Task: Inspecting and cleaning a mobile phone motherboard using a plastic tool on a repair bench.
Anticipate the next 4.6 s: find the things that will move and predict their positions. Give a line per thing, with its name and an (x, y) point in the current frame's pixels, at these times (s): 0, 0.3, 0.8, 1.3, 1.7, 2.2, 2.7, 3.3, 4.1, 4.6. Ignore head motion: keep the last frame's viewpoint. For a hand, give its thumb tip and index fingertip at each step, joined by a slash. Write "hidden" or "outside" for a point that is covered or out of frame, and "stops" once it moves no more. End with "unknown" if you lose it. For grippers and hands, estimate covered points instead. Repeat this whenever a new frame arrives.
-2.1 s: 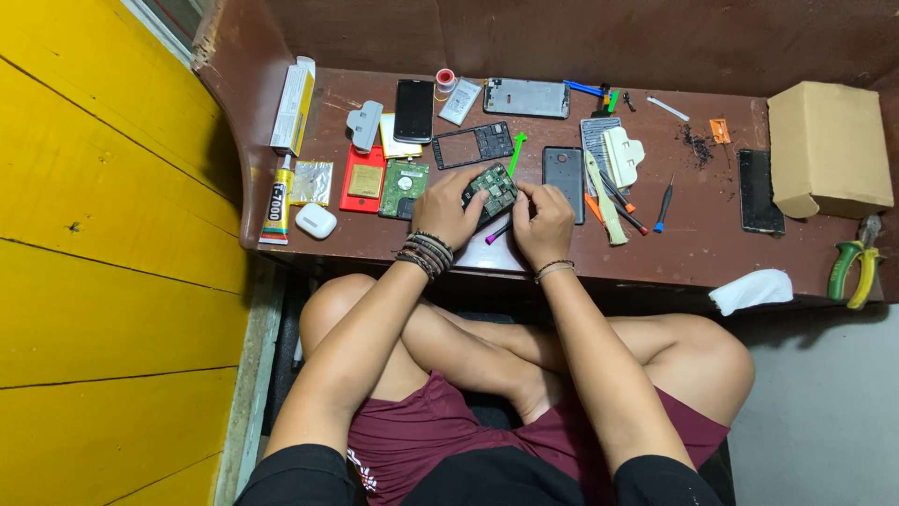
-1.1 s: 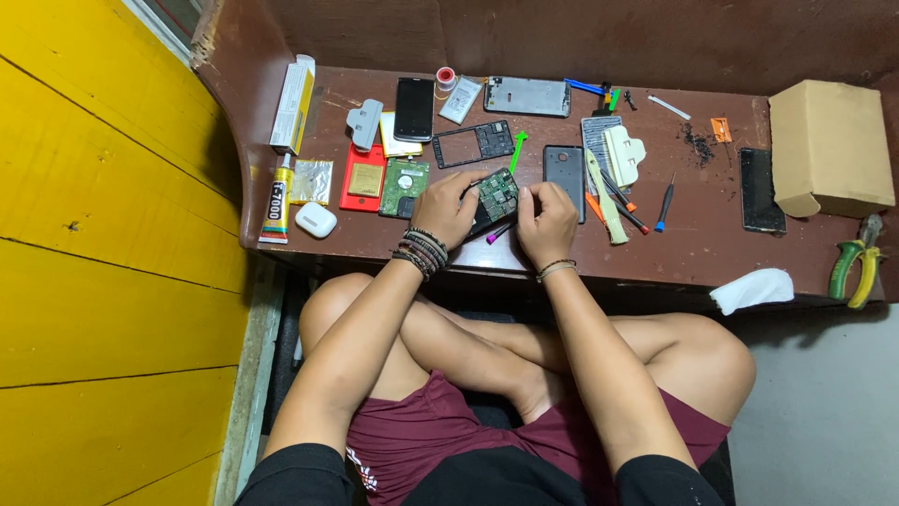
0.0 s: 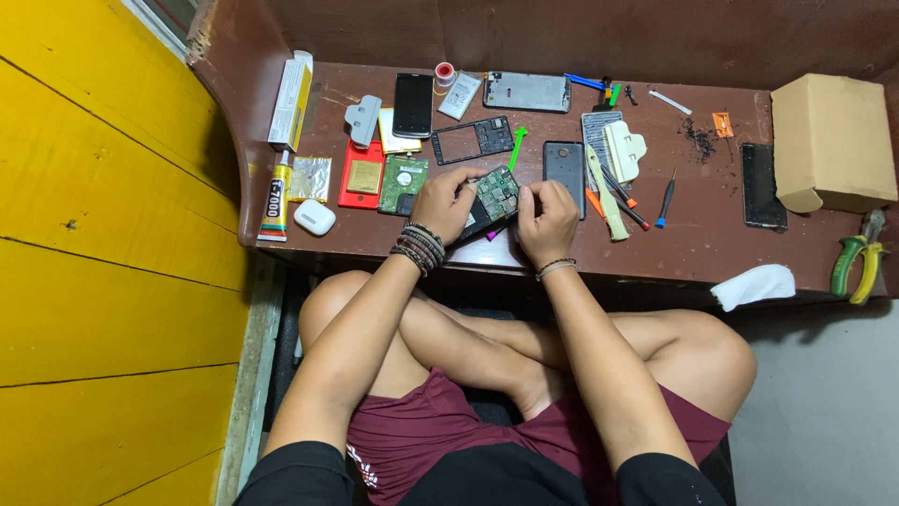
black phone chassis: (482, 204) (463, 189) (471, 193) (481, 205) (480, 206) (482, 205) (484, 205) (485, 203) (478, 194) (479, 197)
green phone motherboard: (496, 191) (479, 170) (488, 175) (497, 193) (495, 193) (498, 194) (499, 193) (500, 193) (489, 180) (491, 184)
black screwdriver with red cap: (631, 214) (631, 214) (631, 214) (631, 214) (631, 214) (625, 211) (635, 197) (644, 196) (534, 193) (528, 192)
left hand: (470, 187)/(482, 174) (445, 171)/(460, 155) (456, 175)/(470, 161) (469, 189)/(482, 177) (469, 189)/(481, 177) (469, 190)/(481, 179) (471, 190)/(483, 180) (472, 190)/(484, 179) (459, 179)/(471, 163) (463, 182)/(475, 166)
right hand: (526, 187)/(525, 199) (495, 223)/(502, 219) (577, 229)/(570, 222) (654, 211)/(669, 204) (655, 214)/(667, 206) (627, 223)/(637, 218) (646, 211)/(647, 215) (655, 211)/(649, 220) (546, 206)/(550, 204) (543, 208)/(548, 207)

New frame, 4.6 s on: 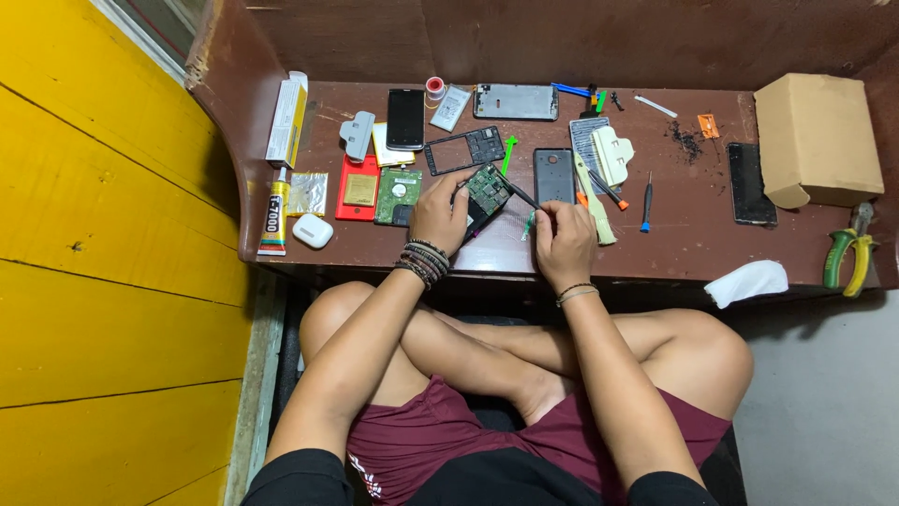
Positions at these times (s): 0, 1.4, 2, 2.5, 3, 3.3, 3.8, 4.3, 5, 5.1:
black screwdriver with red cap: (523, 195) (527, 199) (525, 199) (525, 198) (528, 197) (532, 194) (524, 200) (526, 198) (532, 197) (541, 196)
right hand: (539, 211)/(544, 210) (535, 215)/(543, 212) (533, 214)/(541, 212) (537, 214)/(538, 212) (542, 213)/(538, 213) (544, 211)/(542, 211) (534, 215)/(538, 213) (537, 214)/(540, 212) (550, 210)/(550, 211) (562, 209)/(562, 208)

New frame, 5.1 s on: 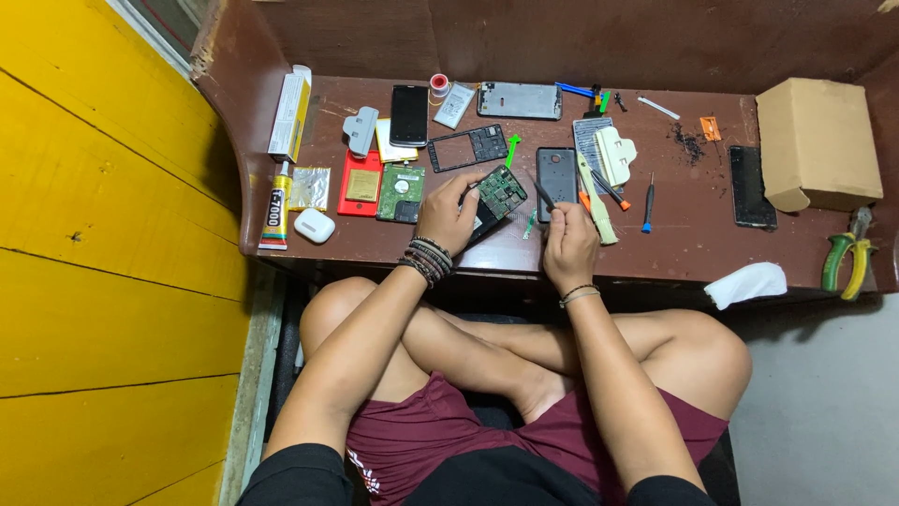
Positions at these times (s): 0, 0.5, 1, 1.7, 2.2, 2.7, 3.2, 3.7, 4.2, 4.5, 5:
black screwdriver with red cap: (544, 195) (642, 192) (617, 197) (614, 202) (609, 199) (611, 207) stops
left hand: (470, 188)/(483, 173) (469, 186)/(480, 171) (464, 185)/(475, 169) (465, 187)/(477, 171) (464, 188)/(477, 172) (467, 187)/(479, 171) (483, 197)/(486, 173) (486, 200)/(486, 174) (485, 200)/(487, 174) (486, 200)/(489, 175) (483, 194)/(486, 170)
right hand: (564, 209)/(564, 208) (640, 200)/(646, 204) (623, 216)/(631, 212) (616, 219)/(623, 213) (620, 208)/(620, 207) (520, 201)/(521, 191) (525, 195)/(528, 181) (525, 194)/(530, 187) (519, 195)/(531, 193) (524, 189)/(534, 187) (522, 203)/(525, 200)

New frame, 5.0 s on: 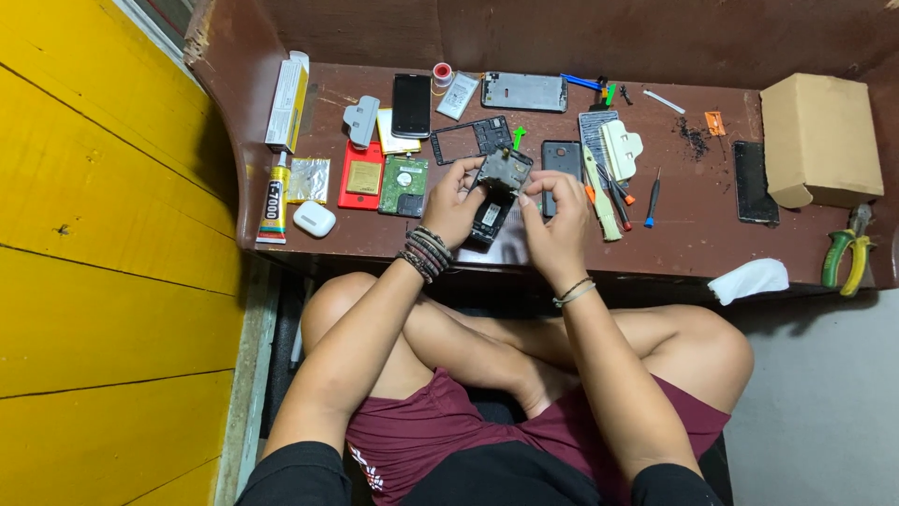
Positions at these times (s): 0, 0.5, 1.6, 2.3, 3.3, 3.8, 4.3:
green phone motherboard: (497, 191) (488, 205) (494, 211) (481, 198) (477, 196) stops
left hand: (485, 187)/(489, 163) (469, 180)/(485, 148) (493, 208)/(501, 158) (475, 212)/(493, 170) (472, 212)/(490, 177) (469, 211)/(488, 175) (476, 204)/(490, 173)
right hand: (525, 198)/(529, 195) (508, 218)/(508, 219) (512, 201)/(514, 197) (496, 199)/(502, 202) (494, 209)/(500, 210) (489, 202)/(497, 207) (493, 201)/(499, 200)

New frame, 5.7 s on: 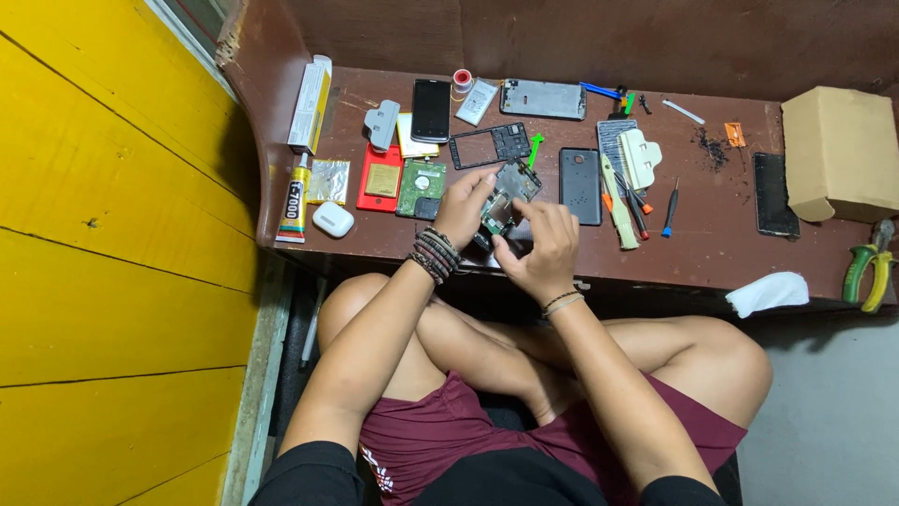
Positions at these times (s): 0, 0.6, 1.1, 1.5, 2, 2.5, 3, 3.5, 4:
green phone motherboard: (499, 215) (589, 212) (573, 213) (572, 212) (553, 197) (502, 187) (493, 191) stops
left hand: (493, 176)/(502, 169) (490, 199)/(493, 167) (481, 203)/(482, 169) (490, 211)/(480, 185) (519, 203)/(516, 178) (506, 196)/(497, 197) (497, 200)/(489, 195) (491, 193)/(485, 184) (493, 196)/(489, 185)
right hand: (488, 235)/(512, 201) (617, 220)/(597, 226) (605, 214)/(589, 222) (602, 216)/(585, 223) (591, 195)/(569, 206) (549, 196)/(532, 201) (516, 214)/(519, 207) (512, 216)/(517, 209) (519, 214)/(526, 187)

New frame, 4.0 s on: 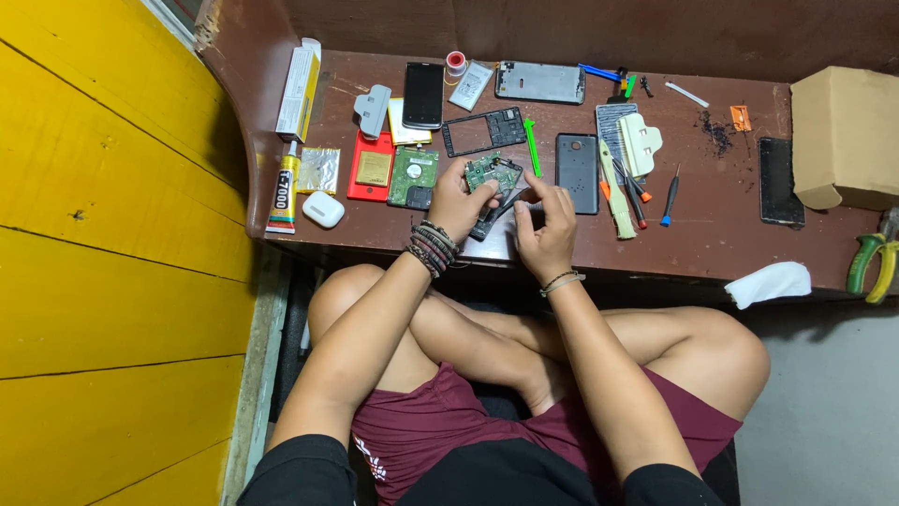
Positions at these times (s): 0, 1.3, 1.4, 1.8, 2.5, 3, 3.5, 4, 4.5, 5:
green phone motherboard: (492, 176) (492, 192) (494, 188) (495, 182) (487, 182) (490, 183) (493, 188) (500, 189) (508, 203) hidden
left hand: (491, 184)/(487, 172) (490, 196)/(499, 176) (490, 193)/(495, 167) (474, 177)/(496, 157) (488, 189)/(498, 153) (490, 190)/(503, 158) (488, 188)/(503, 160) (496, 201)/(516, 171) (504, 206)/(527, 181) (513, 210)/(541, 190)
right hand: (517, 201)/(524, 174) (520, 203)/(510, 194) (519, 203)/(510, 193) (520, 203)/(512, 190) (526, 199)/(522, 194) (516, 204)/(516, 203) (518, 204)/(522, 203) (517, 209)/(520, 213) stops

